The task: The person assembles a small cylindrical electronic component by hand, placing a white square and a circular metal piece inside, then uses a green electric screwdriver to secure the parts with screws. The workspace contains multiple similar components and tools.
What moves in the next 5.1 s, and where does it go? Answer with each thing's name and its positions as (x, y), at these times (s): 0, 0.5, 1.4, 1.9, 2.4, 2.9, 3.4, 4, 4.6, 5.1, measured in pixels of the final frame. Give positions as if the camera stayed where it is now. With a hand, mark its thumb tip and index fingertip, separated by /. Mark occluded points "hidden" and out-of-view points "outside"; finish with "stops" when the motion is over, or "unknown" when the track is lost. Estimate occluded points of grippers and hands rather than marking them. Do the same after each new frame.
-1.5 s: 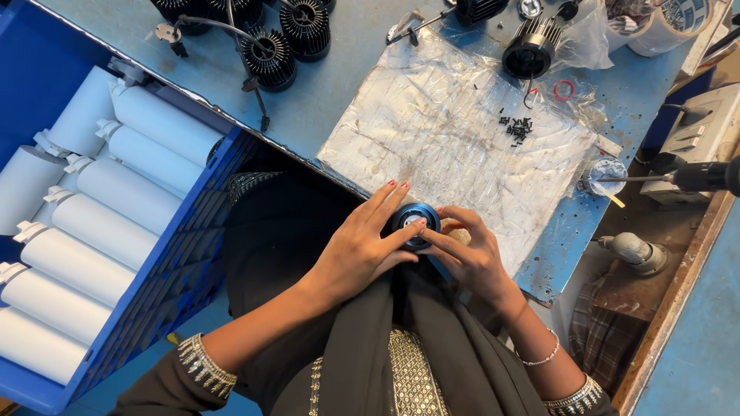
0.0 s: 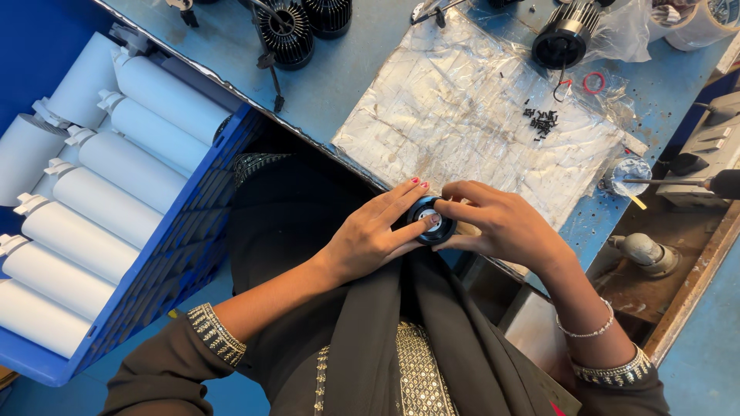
round white LED holder disc: (430, 220) (429, 221) (429, 223) (427, 223) (436, 216) (432, 217) (434, 219) (436, 214) (491, 198) (489, 196)
left hand: (418, 242)/(429, 218) (423, 246)/(434, 216) (423, 247)/(434, 219) (423, 248)/(432, 222) (434, 244)/(423, 196) (430, 243)/(423, 189) (431, 245)/(422, 189) (432, 244)/(421, 187) (431, 242)/(424, 199) (432, 243)/(422, 197)
right hand: (442, 248)/(437, 206) (441, 249)/(437, 210) (440, 252)/(452, 200) (441, 249)/(448, 199) (453, 237)/(448, 203) (438, 232)/(440, 204) (437, 231)/(440, 205) (449, 214)/(452, 207) (503, 194)/(504, 194) (502, 191)/(503, 190)

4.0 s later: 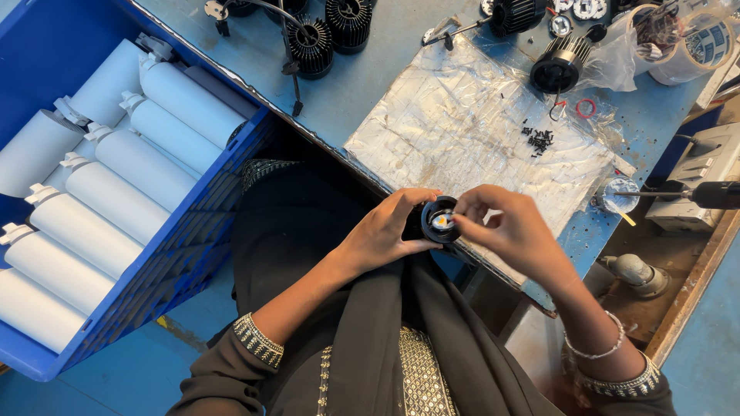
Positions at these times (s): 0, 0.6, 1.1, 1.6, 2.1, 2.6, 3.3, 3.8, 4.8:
round white LED holder disc: (444, 220) (494, 211) stops
left hand: (438, 249)/(432, 193) (438, 247)/(435, 204) (439, 248)/(432, 203) (435, 250)/(444, 216) (439, 252)/(443, 225) (436, 253)/(441, 226) (437, 251)/(441, 224) (437, 250)/(441, 222) (435, 249)/(425, 193)
right hand: (456, 220)/(459, 214) (506, 207)/(506, 208) (504, 205)/(505, 205) (491, 231)/(486, 219) (459, 250)/(463, 228) (459, 247)/(459, 224) (466, 259)/(451, 223) (469, 260)/(455, 228) (492, 230)/(507, 196)

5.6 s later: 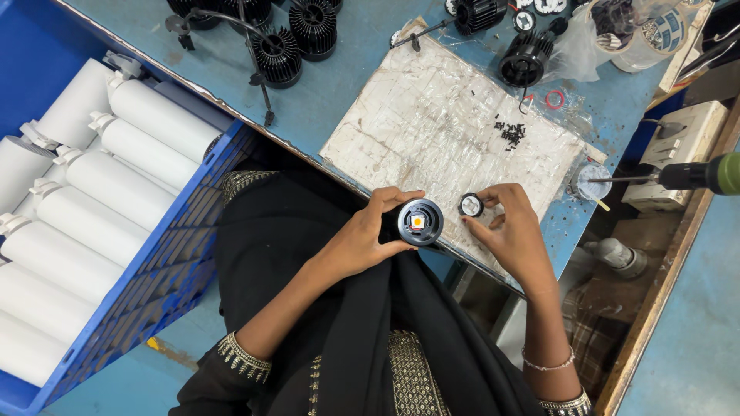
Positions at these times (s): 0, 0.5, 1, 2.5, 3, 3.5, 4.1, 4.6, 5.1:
round white LED holder disc: (471, 206) (419, 221) (411, 221) (415, 220) (416, 223) (413, 229) (408, 224) stops
left hand: (416, 247)/(400, 197) (415, 246)/(403, 194) (415, 247)/(410, 210) (411, 251)/(424, 221) (404, 252)/(416, 223) (408, 254)/(416, 231) (406, 250)/(417, 222) stops
right hand: (467, 221)/(479, 198) (429, 244)/(426, 204) (424, 239)/(414, 207) (413, 256)/(434, 195) (410, 255)/(421, 198) (427, 257)/(415, 202) (423, 252)/(421, 209) stops

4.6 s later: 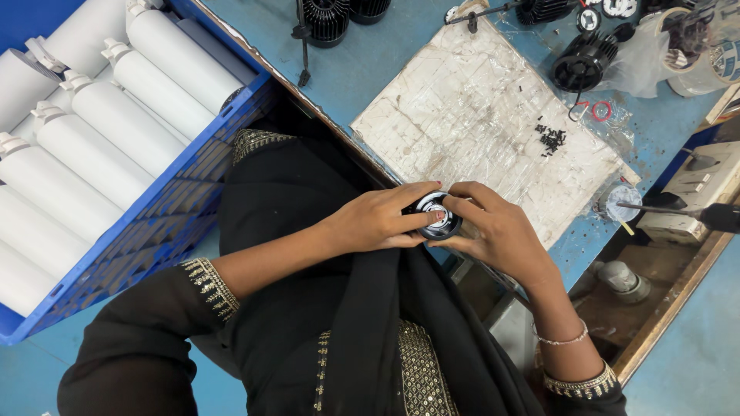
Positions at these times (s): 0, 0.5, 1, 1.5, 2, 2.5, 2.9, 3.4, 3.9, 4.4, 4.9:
green electric screwdriver: (723, 217) (723, 217) (723, 217) (723, 217) (723, 217) (723, 217) (723, 217) (723, 217) outside (679, 294) (665, 289)
small black screw: hidden hidden hidden hidden (549, 149) (455, 221) (446, 219) hidden hidden hidden hidden
right hand: (439, 244)/(443, 199) (436, 246)/(445, 203) (441, 253)/(452, 211) (550, 160)/(561, 136) (551, 148)/(554, 147) (462, 231)/(458, 216) (457, 229)/(454, 216) (460, 245)/(456, 214) outside outside outside/(728, 290)

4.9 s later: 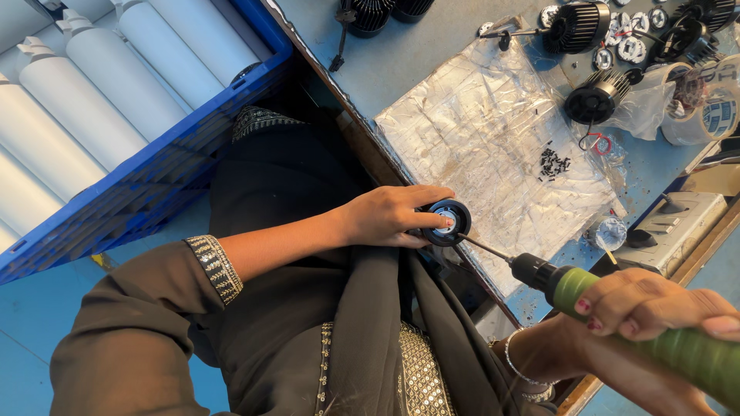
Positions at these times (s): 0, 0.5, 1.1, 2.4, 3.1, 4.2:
green electric screwdriver: (636, 320) (636, 313) (635, 305) (636, 283) (632, 276) (709, 271)
left hand: (426, 243)/(447, 222) (429, 242)/(448, 221) (427, 243)/(448, 221) (427, 241)/(447, 222) (429, 243)/(445, 223) (418, 239)/(458, 197)
right hand: outside/(695, 326) outside/(690, 307) outside/(678, 284) outside/(640, 257) outside/(634, 252) (630, 293)/outside

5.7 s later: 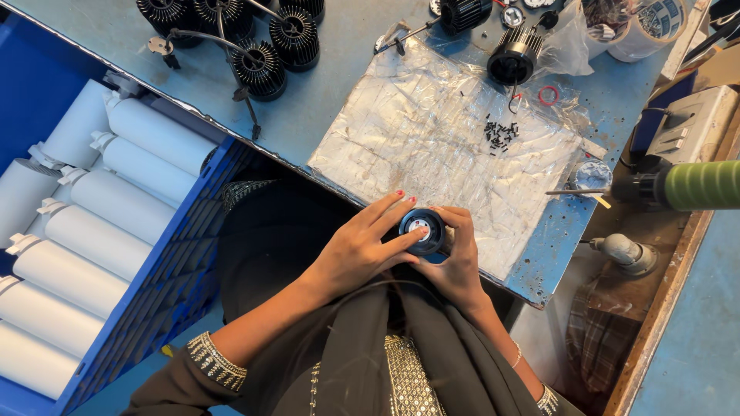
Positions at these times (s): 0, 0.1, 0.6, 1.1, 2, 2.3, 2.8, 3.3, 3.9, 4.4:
green electric screwdriver: (694, 186) (694, 186) (694, 186) (694, 186) (694, 186) (694, 186) (694, 186) (694, 186) (694, 186) (702, 162)
small black screw: hidden hidden hidden hidden hidden hidden (492, 157) (433, 234) (426, 240) hidden
left hand: (411, 262)/(424, 228) (407, 259)/(423, 228) (409, 264)/(422, 232) (410, 267)/(421, 235) (403, 272)/(419, 243) (402, 264)/(422, 240) stops
right hand: (402, 255)/(437, 211) (403, 254)/(437, 212) (403, 258)/(437, 215) (401, 263)/(436, 220) (400, 260)/(437, 219) (480, 213)/(472, 181) (491, 165)/(493, 157) (437, 244)/(437, 233) (430, 256)/(428, 241) (702, 227)/(713, 208)

